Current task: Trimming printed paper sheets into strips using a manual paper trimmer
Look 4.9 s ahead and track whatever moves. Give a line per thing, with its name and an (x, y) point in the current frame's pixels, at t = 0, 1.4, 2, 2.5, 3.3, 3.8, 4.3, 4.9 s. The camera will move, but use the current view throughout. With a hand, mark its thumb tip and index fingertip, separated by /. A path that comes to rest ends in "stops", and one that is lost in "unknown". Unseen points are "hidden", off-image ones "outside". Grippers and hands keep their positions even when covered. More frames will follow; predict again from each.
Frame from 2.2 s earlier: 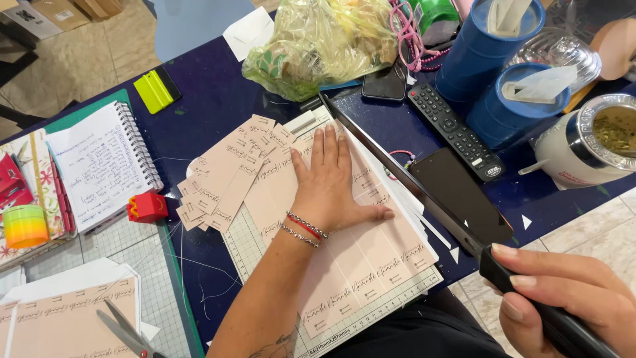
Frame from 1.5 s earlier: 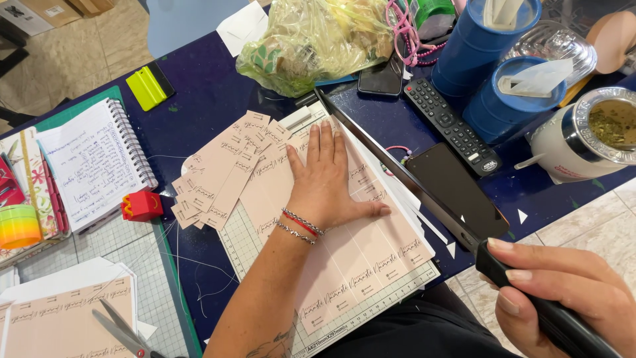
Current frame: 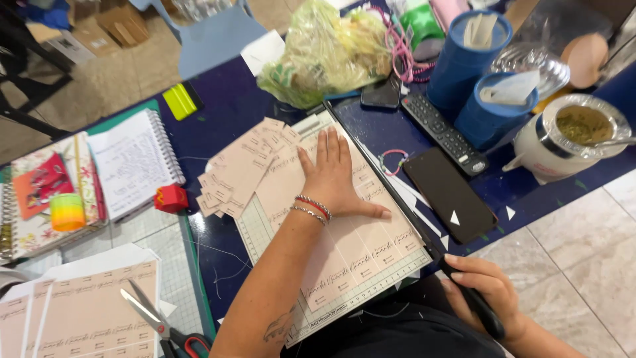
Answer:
paper trimmer blade arm with black handle: (425, 239) (449, 178) (451, 188) (453, 195) (450, 205) (451, 207) (451, 208) (448, 219)
pink printed paper sheet: (336, 221) (354, 202) (355, 193) (355, 195) (355, 202) stops
left hand: (390, 218)/(341, 134) (409, 235)/(358, 168) (411, 228)/(359, 161) (411, 225)/(359, 161) (412, 226)/(360, 161) (412, 229)/(357, 161) stops
right hand: (445, 286)/(459, 277) (468, 187)/(488, 170) (474, 208)/(487, 187) (476, 215)/(498, 200) (472, 230)/(492, 216) (470, 235)/(493, 223) (470, 236)/(493, 222) (469, 249)/(491, 239)

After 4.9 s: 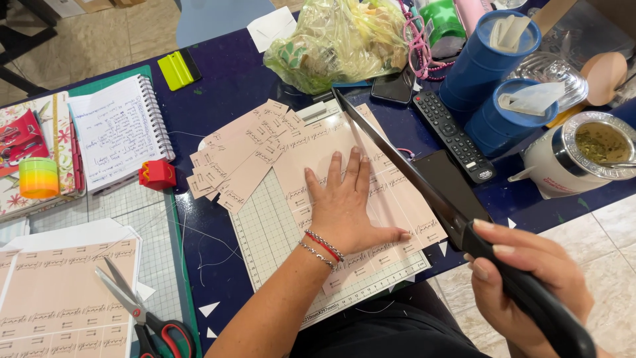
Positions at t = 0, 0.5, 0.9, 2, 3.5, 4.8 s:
paper trimmer blade arm with black handle: (459, 229) (423, 238) (462, 234) (469, 215) stops
left hand: (412, 235)/(365, 157) (412, 237)/(366, 158) (415, 235)/(367, 156) (414, 232)/(367, 157) (413, 231)/(366, 156) (420, 246)/(365, 154)
right hand: (479, 262)/(504, 254) (439, 297)/(458, 293) (470, 262)/(498, 260) (487, 234)/(510, 234) (484, 232)/(511, 234) (481, 237)/(506, 237)

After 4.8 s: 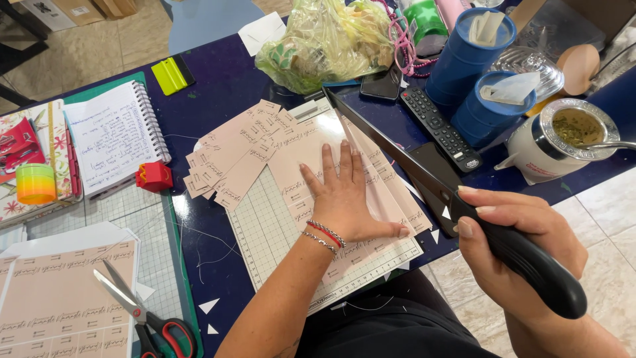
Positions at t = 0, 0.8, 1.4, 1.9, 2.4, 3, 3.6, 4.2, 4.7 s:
paper trimmer blade arm with black handle: (449, 201) (447, 208) (431, 231) (420, 228) (416, 228) (416, 228) (409, 224) (455, 149) (457, 143)
pink printed paper strip: hidden hidden hidden hidden hidden hidden (388, 176) (388, 176) (404, 150)
left hand: (411, 236)/(355, 151) (408, 238)/(356, 151) (409, 239)/(357, 152) (410, 239)/(357, 152) (413, 240)/(358, 152) (412, 240)/(358, 152) (408, 239)/(355, 152) (391, 170)/(373, 142) (381, 128)/(401, 139)
right hand: (463, 218)/(485, 217) (459, 228)/(483, 228) (444, 264)/(468, 267) (441, 271)/(462, 274) (438, 275)/(458, 278) (439, 277)/(458, 279) (432, 280)/(450, 280) (471, 169)/(518, 133) (473, 160)/(517, 125)

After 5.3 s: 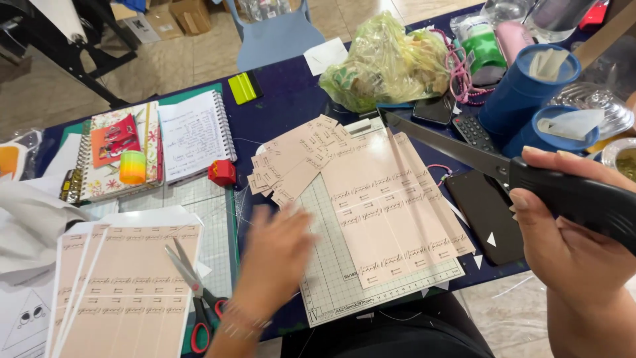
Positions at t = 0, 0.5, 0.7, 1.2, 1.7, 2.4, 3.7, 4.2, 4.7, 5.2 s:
paper trimmer blade arm with black handle: (507, 171) (508, 172) (511, 169) (510, 172) (506, 195) (500, 216) (500, 226) (500, 225) (500, 226) (469, 248)
pink printed paper sheet: (378, 211) (384, 210) (396, 208) (407, 205) (406, 201) (404, 197) stops
left hand: (317, 238)/(316, 216) (413, 254)/(392, 206) (426, 255)/(403, 208) (436, 221)/(396, 152) (435, 220)/(396, 148) (434, 219)/(395, 147) (434, 221)/(394, 149) (435, 220)/(395, 149) (435, 223)/(395, 149) (438, 225)/(397, 150)
right hand: (516, 190)/(563, 161) (517, 192)/(547, 161) (521, 190)/(554, 159) (519, 195)/(546, 164) (520, 224)/(550, 193) (513, 244)/(536, 217) (513, 249)/(539, 234) (513, 249)/(540, 234) (516, 251)/(541, 237) (481, 294)/(502, 289)

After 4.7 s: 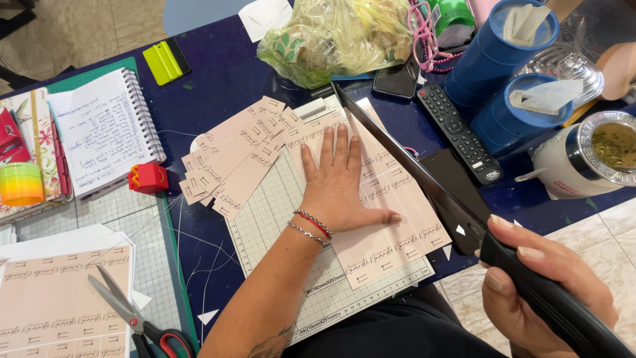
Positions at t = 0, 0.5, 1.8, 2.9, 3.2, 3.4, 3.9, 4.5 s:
paper trimmer blade arm with black handle: (477, 239) (440, 247) (490, 206) (488, 214) (487, 214) (485, 218) (484, 220) (484, 224)
right hand: (495, 270)/(523, 252) (453, 298)/(475, 295) (508, 243)/(553, 218) (504, 252)/(532, 230) (502, 255)/(531, 231) (500, 255)/(530, 234) (498, 258)/(529, 238) (498, 259)/(532, 240)

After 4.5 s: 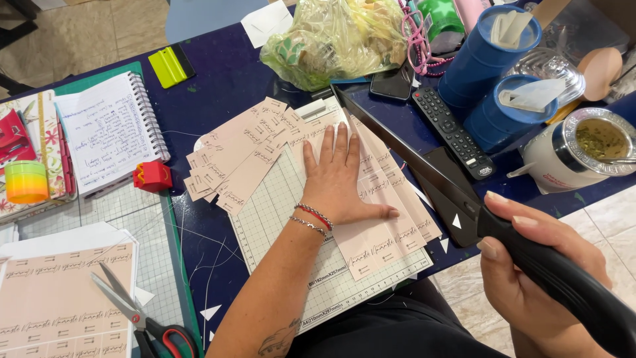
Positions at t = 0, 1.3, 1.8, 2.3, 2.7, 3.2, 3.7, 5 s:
paper trimmer blade arm with black handle: (475, 214) (452, 228) (487, 212) (453, 237) (440, 232) (434, 234) (422, 223) (482, 147)
pink printed paper sheet: (354, 195) (377, 186) (374, 196) (373, 203) (375, 204) (376, 200) (383, 203) (371, 224)
left hand: (399, 217)/(353, 134) (397, 214)/(356, 132) (402, 218)/(358, 130) (407, 217)/(360, 128) (409, 218)/(361, 129) (406, 215)/(360, 130) (408, 216)/(363, 127) (244, 329)/(258, 236)
right hand: (488, 241)/(518, 222) (400, 287)/(417, 242) outside/(562, 274) (490, 305)/(491, 262) (468, 307)/(476, 258) (459, 301)/(469, 262) (451, 298)/(456, 258) (569, 210)/outside

